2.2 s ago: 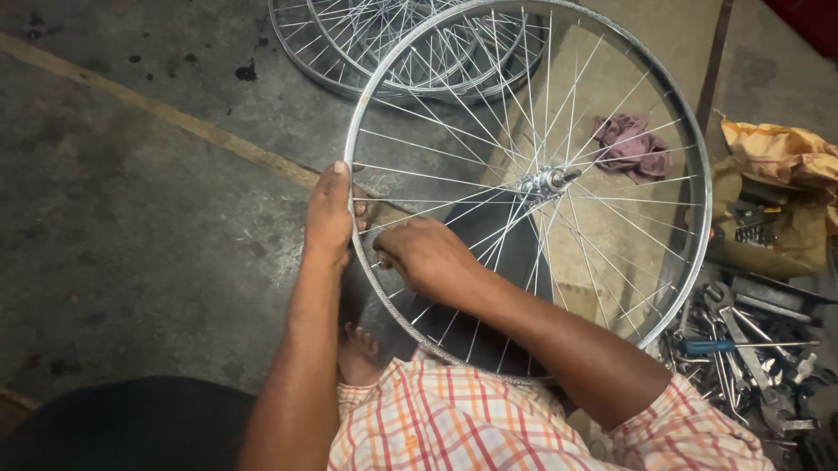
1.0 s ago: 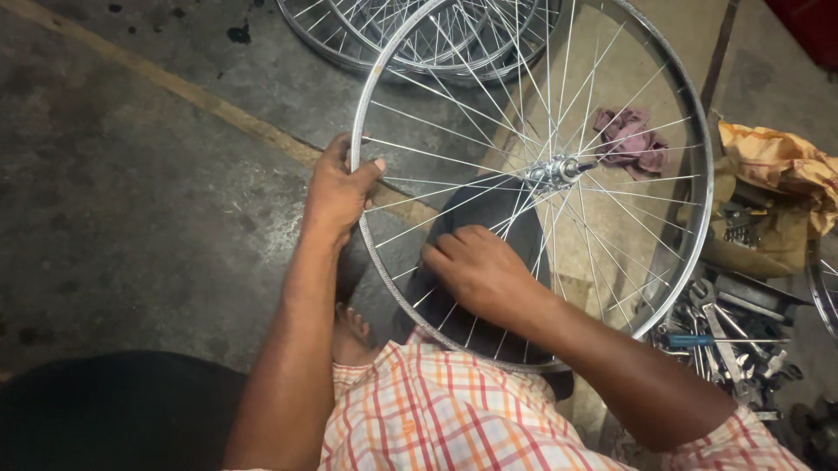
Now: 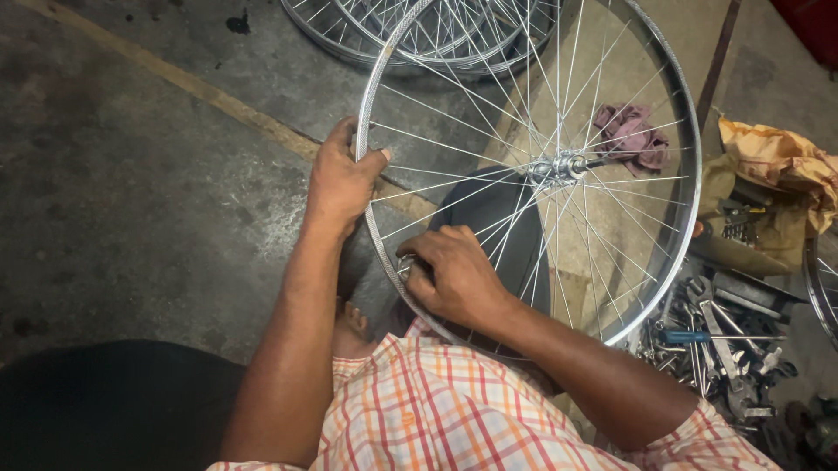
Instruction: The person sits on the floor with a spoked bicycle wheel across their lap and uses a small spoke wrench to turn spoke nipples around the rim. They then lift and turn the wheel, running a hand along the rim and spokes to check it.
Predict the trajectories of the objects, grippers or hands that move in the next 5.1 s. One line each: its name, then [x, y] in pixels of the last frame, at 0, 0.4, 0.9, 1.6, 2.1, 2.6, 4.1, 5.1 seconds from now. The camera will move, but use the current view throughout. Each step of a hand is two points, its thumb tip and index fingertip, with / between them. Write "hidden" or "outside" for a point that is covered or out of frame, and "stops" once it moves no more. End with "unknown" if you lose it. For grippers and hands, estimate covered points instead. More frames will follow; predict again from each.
silver spoked bicycle wheel: [553, 169] [553, 169] [549, 169] [548, 167] [539, 168] [536, 168] [525, 170] [531, 167]
small round metal spoke wrench: [406, 268] [408, 270] [399, 266] [373, 218] hidden hidden hidden hidden
left hand: [389, 148]/[371, 113] [387, 153]/[373, 119] [382, 152]/[369, 115] [381, 152]/[363, 112] [364, 163]/[352, 123] [360, 169]/[349, 127] [296, 138]/[327, 142] [332, 145]/[338, 140]
right hand: [415, 273]/[405, 250] [415, 283]/[408, 258] [410, 267]/[405, 253] [376, 231]/[370, 208] [394, 264]/[389, 250] [385, 265]/[379, 250] [368, 270]/[362, 241] [354, 229]/[356, 216]

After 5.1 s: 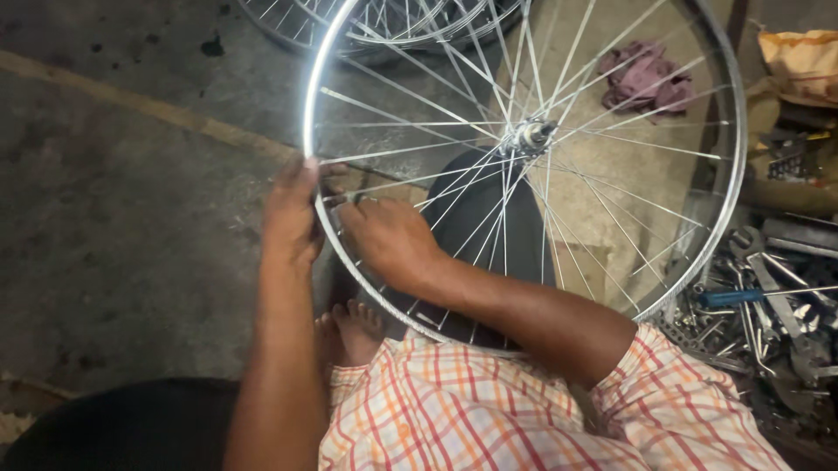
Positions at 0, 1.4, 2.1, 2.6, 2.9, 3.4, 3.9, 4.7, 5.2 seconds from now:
silver spoked bicycle wheel: [526, 137] [544, 138] [552, 139] [549, 141] [551, 140] [549, 139] [550, 139] [533, 137] [508, 138]
small round metal spoke wrench: hidden [401, 230] [391, 246] [397, 243] [403, 242] [399, 241] [394, 243] [478, 147] [533, 83]
left hand: [315, 155]/[323, 146] [357, 163]/[335, 124] [365, 162]/[340, 123] [372, 155]/[343, 112] [371, 156]/[344, 112] [369, 159]/[348, 117] [365, 162]/[346, 121] [347, 174]/[332, 136] [334, 187]/[331, 185]
right hand: [352, 233]/[353, 219] [416, 249]/[406, 233] [407, 265]/[402, 243] [410, 270]/[405, 238] [415, 250]/[402, 224] [400, 255]/[389, 227] [416, 264]/[403, 249] [383, 251]/[377, 241] [547, 86]/[554, 64]

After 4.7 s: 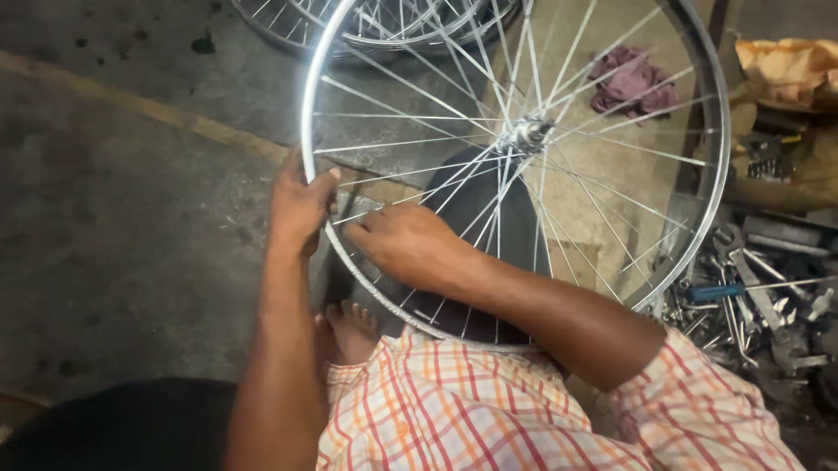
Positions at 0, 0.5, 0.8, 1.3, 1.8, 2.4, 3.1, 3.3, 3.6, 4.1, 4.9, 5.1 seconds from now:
silver spoked bicycle wheel: [524, 136] [500, 136] [497, 134] [462, 62] [462, 56] [528, 58] [472, 32] [460, 36] [421, 28] [313, 45] outside [349, 70]
small round metal spoke wrench: [470, 143] [524, 82] [516, 82] [520, 56] outside [644, 3] [509, 34] [486, 4] outside [258, 38] outside [403, 27]
left hand: [339, 171]/[325, 133] [326, 184]/[324, 183] [313, 219]/[333, 240] [255, 206]/[311, 206] [157, 224]/[235, 218] [184, 207]/[239, 206] [211, 179]/[265, 194] [191, 183]/[256, 189] [173, 181]/[253, 182] [200, 178]/[274, 182] [135, 199]/[182, 182] [245, 235]/[232, 226]
right hand: [375, 248]/[369, 238] [536, 84]/[544, 64] [529, 81]/[539, 62] outside/[497, 2] outside [657, 2]/outside [522, 28]/[528, 10] outside outside [261, 26]/[279, 5] outside [402, 20]/[403, 9]

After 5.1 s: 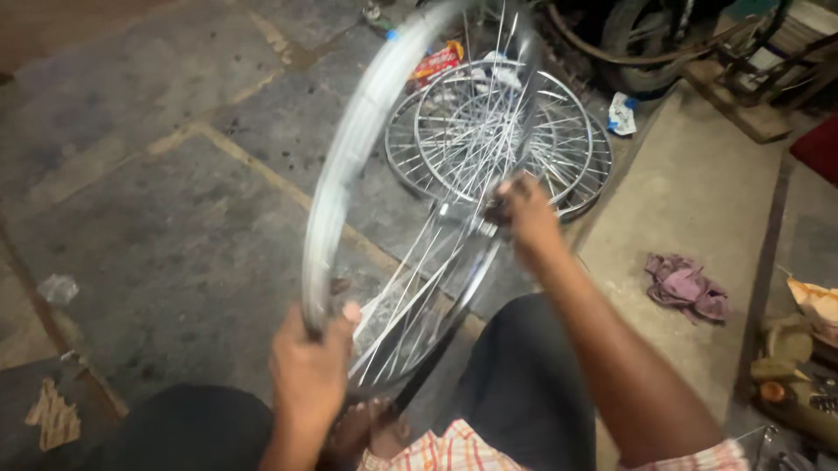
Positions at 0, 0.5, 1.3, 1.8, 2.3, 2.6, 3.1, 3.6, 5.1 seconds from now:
silver spoked bicycle wheel: [461, 216] [434, 285] [439, 256] [442, 256] [439, 252] [441, 263] [484, 269] [441, 264] [449, 248]
small round metal spoke wrench: [503, 196] [460, 271] [441, 356] hidden hidden hidden [516, 336] [468, 247] [458, 267]
left hand: [353, 310]/[340, 300] [443, 321]/[421, 247] [417, 213]/[428, 183] [431, 202]/[443, 178] [433, 190]/[440, 166] [452, 235]/[460, 207] [474, 320]/[490, 269] [424, 303]/[435, 245] [439, 304]/[422, 240]
right hand: [504, 192]/[506, 185] [459, 261]/[454, 263] [430, 363]/[438, 361] [418, 362]/[413, 367] [397, 360]/[413, 349] [438, 374]/[445, 375] [516, 332]/[508, 321] [458, 266]/[472, 249] [468, 273]/[468, 255]

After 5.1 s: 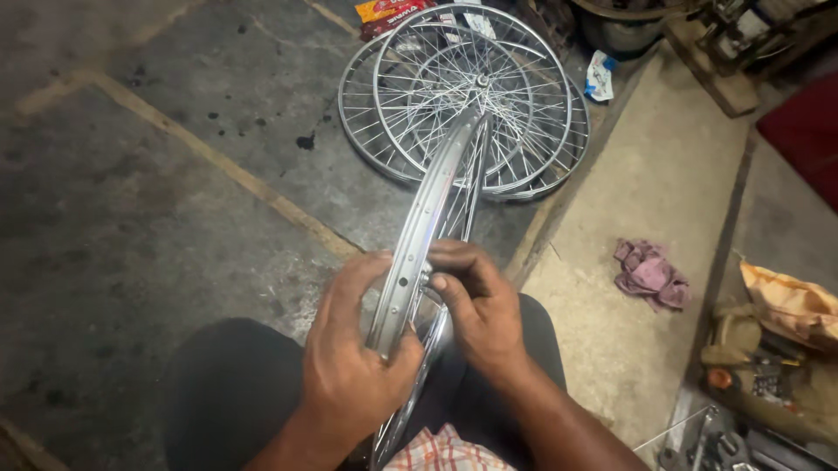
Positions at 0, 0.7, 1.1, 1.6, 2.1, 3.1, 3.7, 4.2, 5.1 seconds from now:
silver spoked bicycle wheel: [416, 268] [440, 268] [438, 268] [432, 267] [441, 280] [444, 268] [451, 267] [434, 280] [460, 283]
small round metal spoke wrench: [426, 273] [464, 278] [454, 281] [440, 282] [479, 219] [462, 282] [453, 302] [446, 318] hidden
left hand: [405, 332]/[384, 264] [432, 346]/[409, 258] [426, 344]/[426, 267] [415, 339]/[416, 263] [420, 352]/[420, 278] [433, 350]/[400, 263] [440, 357]/[412, 266] [414, 376]/[413, 309] [445, 373]/[424, 288]
right hand: [437, 281]/[437, 260] [437, 275]/[454, 257] [443, 288]/[455, 260] [431, 294]/[417, 241] [473, 230]/[480, 214] [432, 271]/[453, 254] [456, 286]/[465, 272] [444, 317]/[447, 298] [448, 309]/[476, 300]

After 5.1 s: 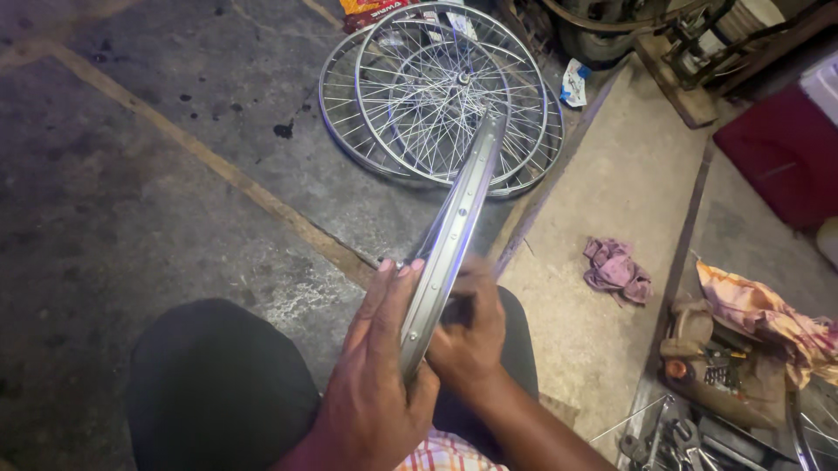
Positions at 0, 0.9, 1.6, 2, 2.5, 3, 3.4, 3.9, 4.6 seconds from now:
silver spoked bicycle wheel: [436, 268] [443, 272] [408, 258] [405, 262] [408, 266] [404, 268] [393, 268] [434, 270] [461, 265]
small round metal spoke wrench: hidden hidden [424, 277] [422, 282] [420, 290] [417, 298] [407, 297] hidden hidden
left hand: [419, 357]/[400, 271] [426, 364]/[433, 279] [388, 352]/[357, 261] [390, 347]/[383, 272] [398, 356]/[400, 272] [388, 359]/[380, 281] [373, 384]/[372, 317] [418, 363]/[392, 270] [452, 357]/[442, 257]
right hand: [423, 298]/[451, 289] [440, 298]/[446, 256] [412, 270]/[418, 253] [414, 269]/[402, 256] [410, 299]/[424, 286] [394, 295]/[407, 287] [408, 305]/[410, 284] [449, 283]/[451, 268] [472, 298]/[488, 273]

